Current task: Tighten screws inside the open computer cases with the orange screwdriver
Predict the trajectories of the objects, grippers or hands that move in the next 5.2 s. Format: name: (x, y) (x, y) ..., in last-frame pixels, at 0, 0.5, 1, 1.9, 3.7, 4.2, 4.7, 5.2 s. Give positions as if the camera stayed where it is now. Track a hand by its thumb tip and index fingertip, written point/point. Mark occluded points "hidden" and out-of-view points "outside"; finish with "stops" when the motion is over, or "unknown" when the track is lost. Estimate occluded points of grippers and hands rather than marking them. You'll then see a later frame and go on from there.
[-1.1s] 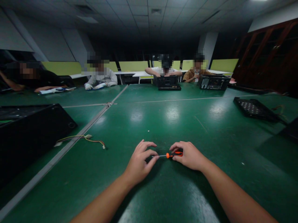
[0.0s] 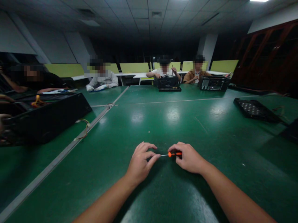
orange and black screwdriver: (172, 154) (172, 156) (171, 156) (170, 157) hidden hidden hidden (283, 209)
open black computer case with green-label fan: (291, 133) (291, 133) (291, 133) (291, 133) (290, 148) (203, 158) (163, 168) (159, 166)
CPU cooler fan with green label: hidden hidden hidden hidden hidden (196, 131) (176, 133) (180, 137)
left hand: (158, 156)/(158, 159) (160, 158)/(159, 159) (159, 157)/(159, 160) (159, 157)/(160, 159) outside (181, 198)/(200, 167) (163, 139)/(181, 133) (168, 143)/(186, 129)

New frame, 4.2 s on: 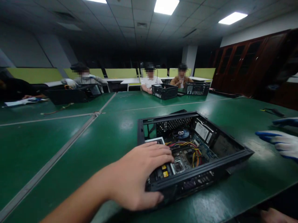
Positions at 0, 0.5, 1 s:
open black computer case with green-label fan: (189, 156) (156, 172) (152, 171)
CPU cooler fan with green label: (181, 134) (165, 137) (169, 140)
left hand: (172, 191)/(185, 162) (154, 144)/(170, 137) (159, 148)/(174, 133)

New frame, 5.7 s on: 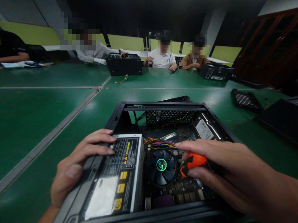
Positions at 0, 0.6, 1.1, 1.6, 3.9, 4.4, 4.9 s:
orange and black screwdriver: (190, 165) (190, 174) (168, 164) (154, 170) (220, 165) (86, 155) (214, 151)
open black computer case with green-label fan: hidden (154, 167) (152, 169) (151, 169) outside outside outside
CPU cooler fan with green label: (161, 166) (161, 166) (161, 166) (161, 166) (141, 156) hidden hidden
right hand: (195, 176)/(178, 151) (197, 183)/(172, 169) (180, 176)/(153, 157) (156, 182)/(138, 169) (205, 172)/(192, 136) (55, 195)/(79, 140) (205, 134)/(199, 145)

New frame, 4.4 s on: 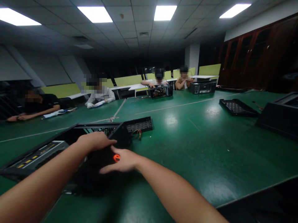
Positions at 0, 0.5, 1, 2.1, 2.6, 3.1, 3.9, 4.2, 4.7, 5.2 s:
orange and black screwdriver: (116, 158) (195, 143) (183, 147) (175, 148) (176, 150) (176, 149) (173, 148) stops
open black computer case with green-label fan: (74, 159) (67, 150) (81, 145) stops
left hand: (120, 141)/(105, 146) (116, 134)/(110, 131) (164, 155)/(164, 158) (165, 159)/(164, 162) (166, 159)/(164, 163) (165, 157)/(164, 159) (159, 150)/(158, 153) (156, 148)/(154, 159) (162, 152)/(161, 155) (162, 152)/(162, 154)
right hand: (105, 178)/(111, 151) (187, 133)/(185, 141) (181, 135)/(181, 141) (177, 145)/(175, 145) (177, 146)/(175, 146) (178, 147)/(175, 145) (177, 153)/(175, 147) (177, 155)/(175, 148) stops

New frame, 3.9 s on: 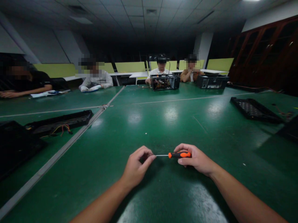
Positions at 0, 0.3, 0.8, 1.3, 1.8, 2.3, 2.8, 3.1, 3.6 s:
left hand: (154, 156)/(152, 160) (150, 154)/(146, 168) (157, 159)/(156, 163) (157, 160)/(157, 162) (158, 160)/(157, 162) (157, 161)/(157, 163) (158, 161)/(158, 163) (158, 161)/(158, 163) (156, 160)/(154, 166)

